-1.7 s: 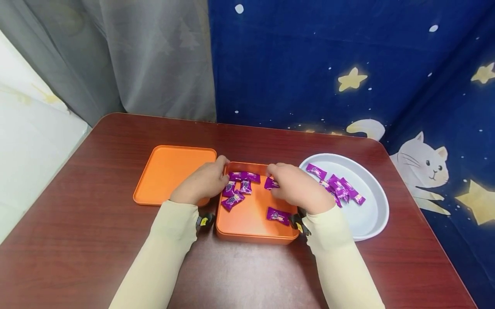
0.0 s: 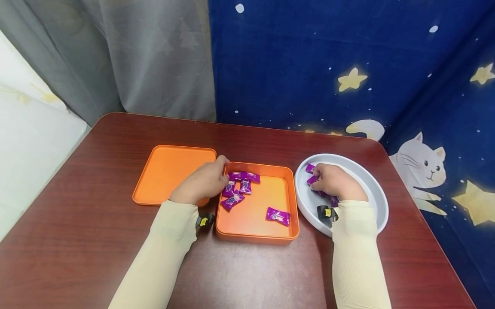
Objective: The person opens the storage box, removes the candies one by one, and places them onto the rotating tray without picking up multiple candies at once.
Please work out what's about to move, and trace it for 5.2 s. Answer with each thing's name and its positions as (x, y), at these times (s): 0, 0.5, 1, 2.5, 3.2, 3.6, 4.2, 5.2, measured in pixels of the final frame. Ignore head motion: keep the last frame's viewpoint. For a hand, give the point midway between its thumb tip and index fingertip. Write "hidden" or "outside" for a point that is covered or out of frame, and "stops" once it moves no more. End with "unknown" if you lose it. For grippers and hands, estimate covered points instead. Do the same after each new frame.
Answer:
right hand: (309, 185) (309, 183) (286, 175) (255, 196) (254, 206) stops

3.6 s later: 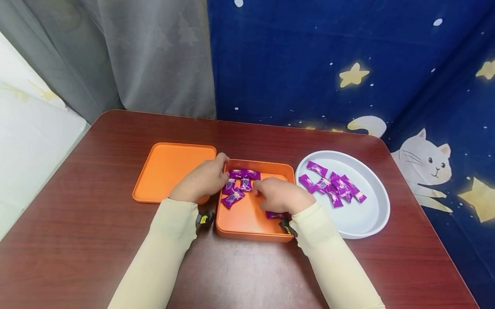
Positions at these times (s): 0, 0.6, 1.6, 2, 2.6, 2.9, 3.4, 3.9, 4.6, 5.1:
right hand: (254, 203) (252, 202) (252, 202) (251, 203) (249, 207) (250, 205) (249, 204) (252, 203) (251, 200) (253, 190)

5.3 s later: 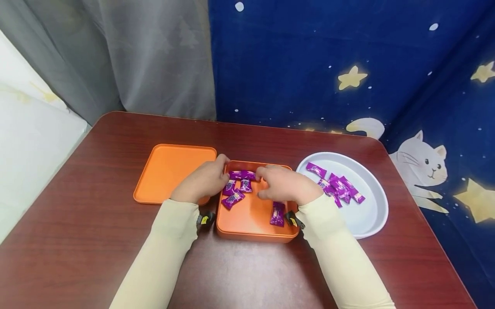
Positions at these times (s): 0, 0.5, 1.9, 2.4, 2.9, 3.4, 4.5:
purple wrapped candy: (278, 214) (278, 214) (276, 220) (275, 222) (274, 225) (272, 229) (280, 214)
right hand: (253, 189) (260, 198) (266, 205) (266, 207) (265, 216) (266, 223) (261, 206)

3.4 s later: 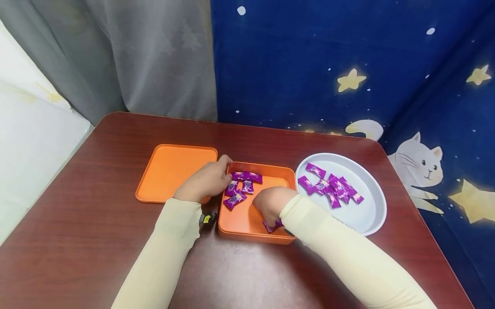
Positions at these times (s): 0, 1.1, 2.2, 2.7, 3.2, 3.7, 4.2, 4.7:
purple wrapped candy: (272, 226) (280, 212) (267, 194) (265, 194) (264, 187) (267, 172) (283, 163) (320, 157)
right hand: (266, 222) (262, 205) (259, 198) (258, 199) (256, 191) (258, 173) (275, 165) (313, 158)

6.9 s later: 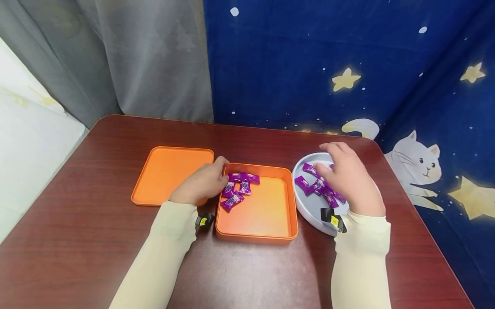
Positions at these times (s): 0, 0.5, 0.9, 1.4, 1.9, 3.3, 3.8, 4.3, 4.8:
purple wrapped candy: (232, 202) (232, 202) (232, 202) (232, 202) (232, 202) (231, 204) (233, 205) (238, 204) (243, 206)
right hand: (314, 157) (285, 161) (257, 173) (238, 187) (234, 201) (230, 211) (230, 211) (236, 208) (238, 208)

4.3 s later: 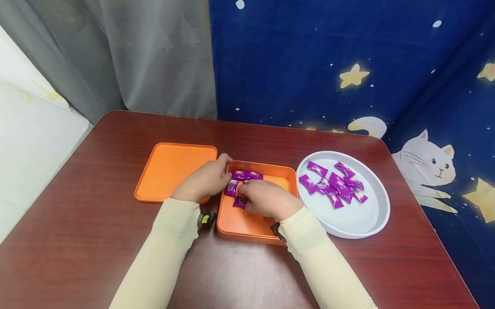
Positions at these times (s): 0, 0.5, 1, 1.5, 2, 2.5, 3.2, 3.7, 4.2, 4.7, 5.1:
purple wrapped candy: (241, 203) (245, 204) (248, 206) (248, 204) (251, 203) (253, 202) (255, 190) (277, 166) (322, 165) (323, 166) (316, 168)
right hand: (238, 206) (241, 206) (242, 207) (242, 206) (245, 204) (247, 201) (250, 194) (269, 170) (315, 167) (315, 171) (310, 172)

